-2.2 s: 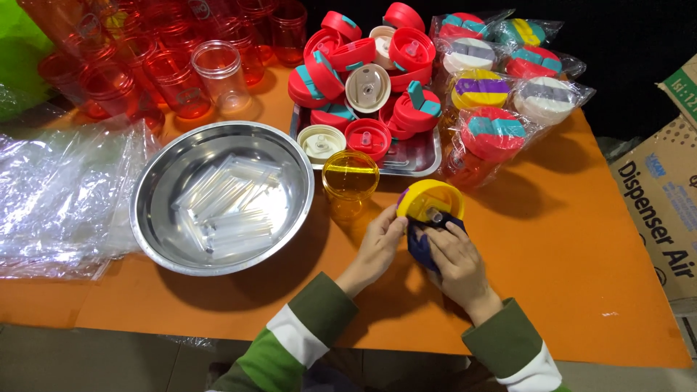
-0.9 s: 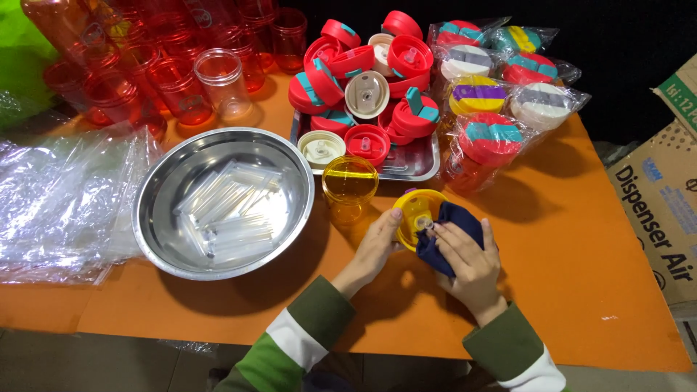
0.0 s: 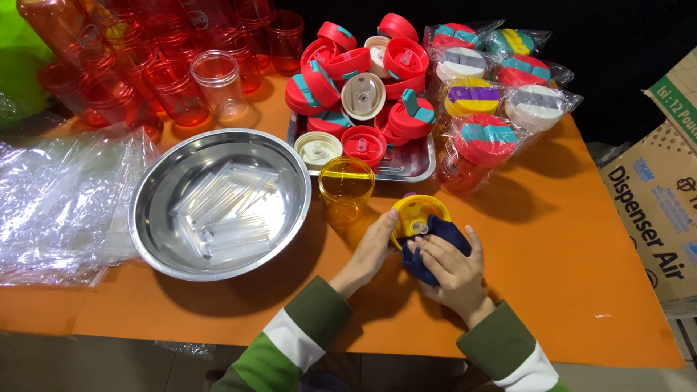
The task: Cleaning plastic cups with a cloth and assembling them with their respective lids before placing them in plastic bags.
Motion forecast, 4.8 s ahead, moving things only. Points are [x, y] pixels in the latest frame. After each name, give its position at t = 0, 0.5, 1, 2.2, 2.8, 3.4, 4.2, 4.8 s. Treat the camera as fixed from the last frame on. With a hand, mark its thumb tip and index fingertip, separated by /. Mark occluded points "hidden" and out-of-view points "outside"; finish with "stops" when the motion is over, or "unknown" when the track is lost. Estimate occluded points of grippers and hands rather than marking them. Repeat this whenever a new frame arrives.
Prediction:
yellow lid with purple flip tab: [420, 222] [430, 212] [421, 216] [425, 227] [423, 233] [417, 232] [423, 216] [423, 231]
navy blue cloth: [436, 246] [431, 242] [442, 239] [449, 243] [452, 249] [433, 254] [443, 243] [445, 234]
left hand: [396, 209]/[412, 209] [415, 224]/[422, 208] [408, 217]/[415, 211] [402, 214]/[413, 226] [408, 216]/[419, 217] [404, 211]/[414, 215] [411, 232]/[413, 208] [412, 220]/[420, 226]
right hand: [415, 264]/[413, 251] [422, 253]/[419, 239] [421, 250]/[422, 244] [435, 260]/[429, 251] [434, 269]/[427, 248] [416, 270]/[414, 261] [428, 261]/[420, 245] [442, 251]/[444, 247]

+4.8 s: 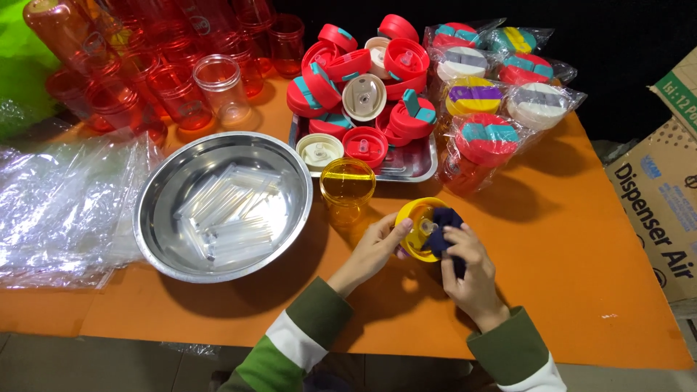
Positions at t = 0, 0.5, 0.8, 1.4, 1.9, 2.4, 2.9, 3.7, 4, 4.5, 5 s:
yellow lid with purple flip tab: [424, 230] [421, 230] [419, 230] [426, 233] [427, 221] [440, 239] [431, 228] [403, 206] [399, 206] stops
navy blue cloth: [446, 233] [450, 232] [444, 228] [497, 221] [446, 227] [446, 219] [454, 218] [471, 226] stops
left hand: [412, 219]/[421, 225] [409, 218]/[417, 226] [406, 215]/[416, 220] [416, 225]/[418, 213] [425, 254]/[429, 247] [437, 265]/[449, 245] [430, 269]/[449, 254] [404, 231]/[413, 208] [406, 235]/[409, 207] [279, 220]/[273, 204] [277, 233]/[264, 214]
right hand: [443, 250]/[445, 246] [428, 268]/[425, 245] [436, 262]/[422, 245] [514, 235]/[509, 212] [433, 267]/[420, 247] [471, 223]/[447, 213] [452, 247]/[440, 225] [497, 197]/[481, 215] stops

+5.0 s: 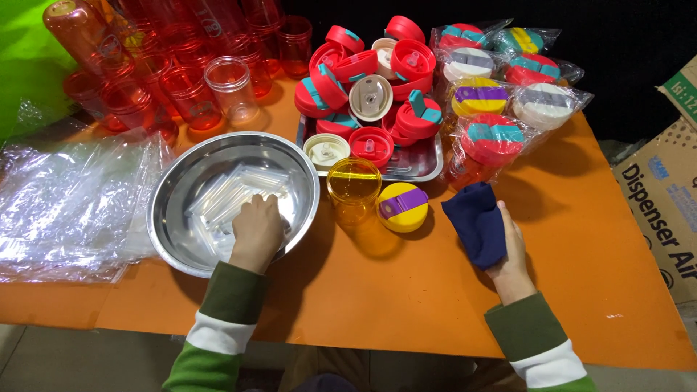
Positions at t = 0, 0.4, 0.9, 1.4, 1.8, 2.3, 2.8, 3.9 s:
navy blue cloth: [476, 223] [478, 223] [479, 223] [479, 223] [477, 220] [422, 210] [442, 221] [495, 216]
short translucent straw: hidden hidden hidden [284, 181] [408, 218] hidden hidden [448, 213]
left hand: [283, 230]/[270, 211] [288, 224]/[274, 210] [289, 225]/[276, 216] [288, 186]/[280, 176] [401, 221]/[398, 209] [429, 228]/[425, 224] [440, 234]/[435, 226] [434, 230]/[425, 228]
right hand: [497, 195]/[484, 209] [503, 196]/[489, 210] [504, 194]/[492, 211] [503, 193]/[489, 212] [512, 200]/[493, 221] [437, 223]/[423, 205] [461, 213]/[447, 222] [536, 189]/[501, 209]

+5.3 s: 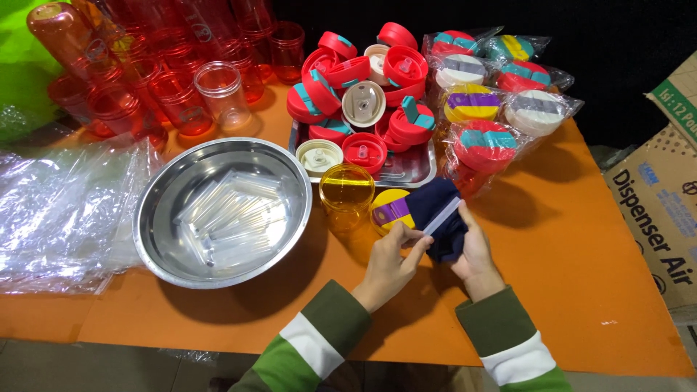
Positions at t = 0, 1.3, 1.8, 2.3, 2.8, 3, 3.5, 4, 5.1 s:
navy blue cloth: [439, 218] [425, 234] [425, 233] [438, 226] [438, 227] [446, 225] [429, 243] [438, 243] [429, 249]
short translucent straw: [440, 218] [437, 205] [439, 203] hidden hidden hidden hidden [428, 230] [426, 233]
left hand: [431, 240]/[422, 239] [417, 240]/[408, 237] [416, 241]/[409, 237] [429, 241]/[419, 241] [429, 243]/[421, 242] [437, 244]/[425, 237] [419, 230]/[428, 216] [432, 237]/[431, 225] [430, 238]/[427, 234]
right hand: [461, 199]/[443, 206] [425, 216]/[418, 224] [426, 209]/[422, 224] [452, 210]/[440, 216] [447, 207]/[439, 218] [459, 205]/[448, 214] [424, 240]/[426, 229] [445, 235]/[435, 240] [445, 233]/[436, 251]

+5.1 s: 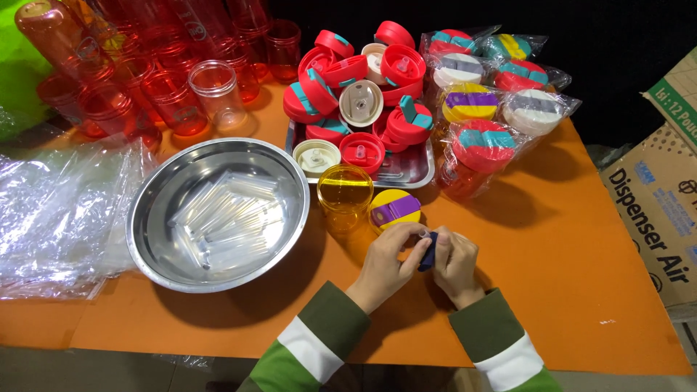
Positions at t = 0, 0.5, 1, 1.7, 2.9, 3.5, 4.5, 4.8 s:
navy blue cloth: [428, 250] [437, 245] [431, 249] [443, 240] [428, 230] [431, 247] [452, 232] [496, 214]
short translucent straw: [425, 234] hidden hidden [434, 238] [445, 200] [422, 230] [431, 242] [424, 234]
left hand: [429, 239]/[426, 235] [432, 246]/[431, 242] [428, 242]/[434, 233] [431, 242]/[429, 239] [421, 243]/[414, 226] [416, 230]/[416, 211] [424, 250]/[420, 243] [418, 247]/[414, 239]
right hand: [444, 234]/[435, 252] [463, 229]/[442, 239] [451, 229]/[441, 250] [466, 219]/[445, 237] [436, 233]/[431, 218] [430, 245]/[432, 250] [453, 225]/[451, 227] [505, 210]/[505, 207]

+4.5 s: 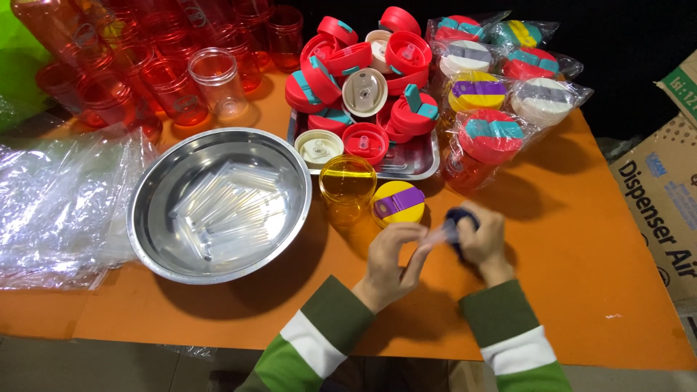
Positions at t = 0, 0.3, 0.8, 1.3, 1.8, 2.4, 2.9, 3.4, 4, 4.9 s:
yellow lid with purple flip tab: [399, 204] [399, 204] [399, 204] [399, 204] [401, 207] [419, 233] [426, 233] [421, 237] stops
navy blue cloth: [461, 226] [507, 208] [457, 216] [467, 214] stops
short translucent straw: [438, 236] [430, 228] [428, 208] [454, 209] [479, 202] [484, 206] [466, 210] [444, 218] [439, 221] [429, 219]
left hand: [430, 244]/[426, 237] [424, 241]/[420, 233] [424, 233]/[414, 233] [434, 241]/[427, 214] [413, 233]/[416, 207] [406, 221]/[402, 207] [426, 245]/[423, 224] [421, 241]/[414, 232] stops
right hand: [459, 219]/[457, 221] [513, 204]/[512, 200] [436, 219]/[464, 181] [457, 201]/[442, 208] [479, 194]/[472, 192] [486, 197]/[475, 202] [462, 204]/[460, 207] [436, 214]/[439, 213] [429, 223]/[434, 222] [415, 226]/[425, 221]

